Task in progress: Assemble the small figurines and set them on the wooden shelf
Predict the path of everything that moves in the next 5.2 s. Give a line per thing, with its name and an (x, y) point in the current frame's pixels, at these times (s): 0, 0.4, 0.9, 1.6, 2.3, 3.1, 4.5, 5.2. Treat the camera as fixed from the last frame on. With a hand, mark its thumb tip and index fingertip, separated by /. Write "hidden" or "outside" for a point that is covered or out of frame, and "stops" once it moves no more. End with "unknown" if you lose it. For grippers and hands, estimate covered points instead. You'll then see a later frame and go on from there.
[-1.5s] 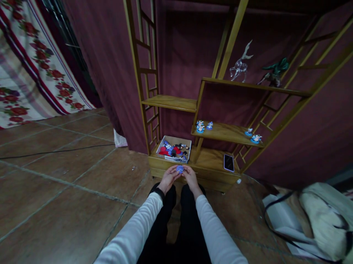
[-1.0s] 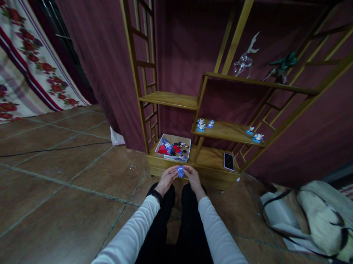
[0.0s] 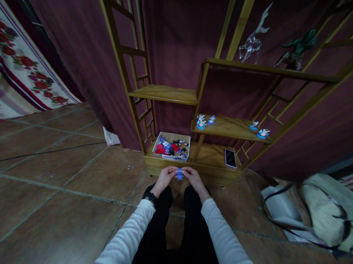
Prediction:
small purple and white figurine: (180, 174) (180, 172) (180, 168) (180, 168) (180, 169) (184, 169) (179, 166) (180, 167)

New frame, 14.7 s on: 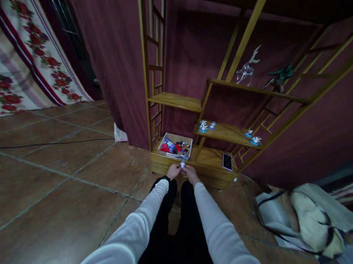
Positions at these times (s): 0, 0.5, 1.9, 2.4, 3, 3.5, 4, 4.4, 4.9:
left hand: (182, 169)/(184, 170) (183, 169)/(183, 171) (182, 170)/(183, 170) (182, 169)/(183, 168) (183, 170)/(185, 164) (183, 171)/(186, 163) (183, 168)/(183, 169) (183, 165)/(183, 166) (184, 166)/(182, 162)

